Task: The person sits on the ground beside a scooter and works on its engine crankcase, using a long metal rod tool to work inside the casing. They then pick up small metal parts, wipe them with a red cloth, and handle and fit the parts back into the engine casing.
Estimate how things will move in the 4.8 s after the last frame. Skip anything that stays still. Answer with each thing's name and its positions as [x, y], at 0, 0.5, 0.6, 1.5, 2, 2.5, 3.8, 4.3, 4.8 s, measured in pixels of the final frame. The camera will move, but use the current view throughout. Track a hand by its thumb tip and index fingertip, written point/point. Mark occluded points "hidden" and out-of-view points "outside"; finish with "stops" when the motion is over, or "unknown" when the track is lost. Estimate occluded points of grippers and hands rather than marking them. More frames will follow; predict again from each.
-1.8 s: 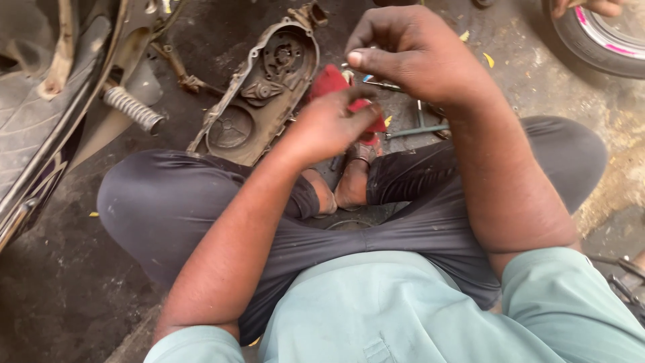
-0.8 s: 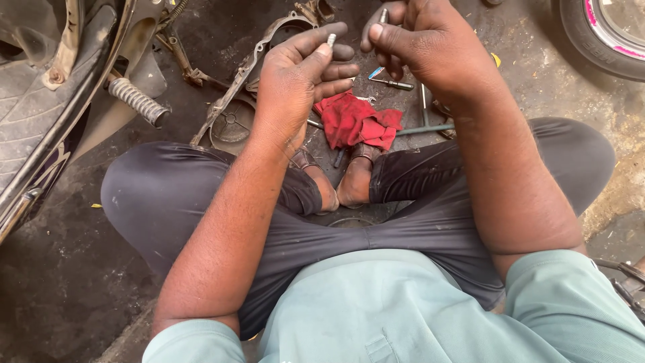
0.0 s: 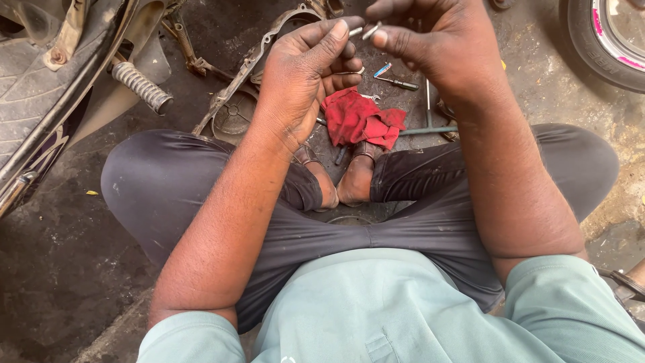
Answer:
short silver metal pin: [355, 32] [357, 34] [358, 35] [358, 41] [343, 13] [342, 20] [334, 26] [340, 27] [350, 34]
small steel pin: [371, 31] [368, 34] [368, 35] [363, 33] [363, 13] [360, 17] [409, 30] [369, 15] [358, 31]
left hand: [339, 28]/[356, 25] [345, 30]/[364, 24] [346, 32]/[366, 24] [338, 29]/[358, 28] [336, 24]/[347, 15] [330, 18]/[350, 16] [326, 19]/[333, 18] [332, 21]/[346, 24] [342, 29]/[356, 32]
right hand: [378, 36]/[377, 14] [369, 48]/[375, 31] [369, 50]/[374, 26] [372, 46]/[372, 25] [367, 32]/[373, 10] [356, 30]/[371, 22] outside [371, 30]/[374, 13] [354, 48]/[368, 38]

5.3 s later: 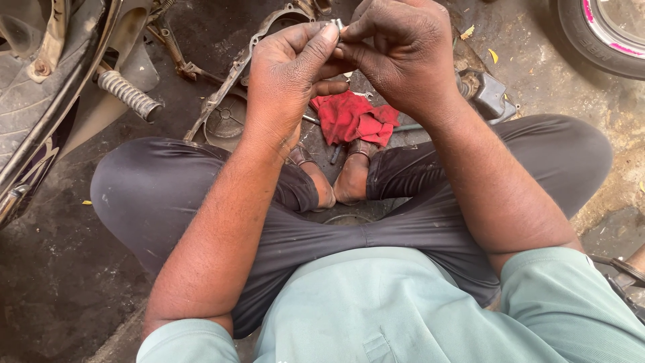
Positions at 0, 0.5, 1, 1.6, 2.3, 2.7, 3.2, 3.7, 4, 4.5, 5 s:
small steel pin: [340, 26] [335, 29] [346, 23] [359, 16] [340, 23] [338, 29] [337, 25] [340, 26] [328, 44] [321, 56] hidden
left hand: [330, 28]/[345, 32] [319, 26]/[338, 36] [325, 20]/[338, 33] [320, 21]/[330, 30] [320, 21]/[338, 33] [322, 24]/[339, 36] [325, 21]/[340, 32] [329, 21]/[342, 33] [317, 12]/[332, 23] unknown
right hand: [333, 46]/[350, 42] [332, 51]/[342, 39] [370, 24]/[352, 1] [354, 25]/[343, 12] [346, 35]/[346, 23] [342, 43]/[348, 32] [347, 42]/[351, 37] [339, 46]/[348, 37] [370, 19]/[373, 18] [323, 57]/[326, 52] [301, 49]/[304, 41]

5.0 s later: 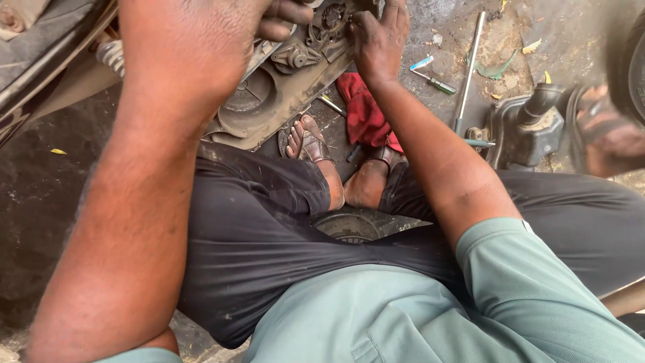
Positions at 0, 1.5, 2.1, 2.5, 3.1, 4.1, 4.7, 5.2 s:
short silver metal pin: hidden outside hidden hidden [464, 123] [463, 133] [463, 104] hidden
small steel pin: hidden hidden hidden hidden [470, 125] [473, 135] [524, 110] [349, 15]
left hand: outside outside outside outside [460, 110]/[468, 123] [461, 121]/[466, 140] [458, 105]/[465, 115] [350, 24]/[363, 39]
right hand: [352, 24]/[358, 16] [353, 18]/[359, 5] [347, 21]/[354, 8] outside [461, 143]/[478, 111] [462, 154]/[482, 121] [509, 128]/[512, 106] [349, 16]/[349, 20]

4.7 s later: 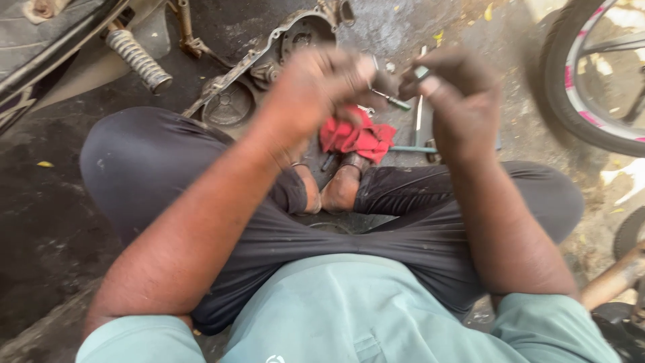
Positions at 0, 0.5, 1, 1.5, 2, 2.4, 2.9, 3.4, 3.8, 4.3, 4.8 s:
short silver metal pin: [374, 64] hidden hidden hidden hidden hidden hidden hidden hidden hidden [408, 74]
small steel pin: [421, 74] [305, 41] hidden hidden hidden hidden hidden hidden hidden hidden hidden
left hand: [368, 61]/[379, 76] [290, 10]/[302, 24] unknown
right hand: [413, 88]/[414, 73] [304, 42]/[305, 46] [302, 48]/[298, 45] [289, 51]/[295, 50] [290, 58]/[294, 54] [293, 60]/[294, 53] [287, 61]/[292, 56] [293, 53]/[302, 48] [292, 52]/[298, 48] [290, 46]/[292, 35] unknown

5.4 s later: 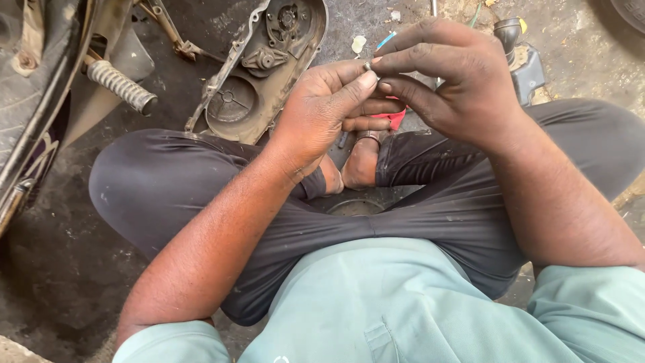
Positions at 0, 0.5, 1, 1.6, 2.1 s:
short silver metal pin: [367, 71] [379, 88] [382, 109] stops
small steel pin: [373, 68] [382, 82] [383, 106] stops
left hand: [368, 72]/[390, 74] [374, 85]/[393, 91] [377, 101]/[395, 109] stops
right hand: [383, 85]/[384, 70] [403, 90]/[395, 81] [395, 103]/[387, 93] [392, 99]/[386, 69] [390, 102]/[386, 75]

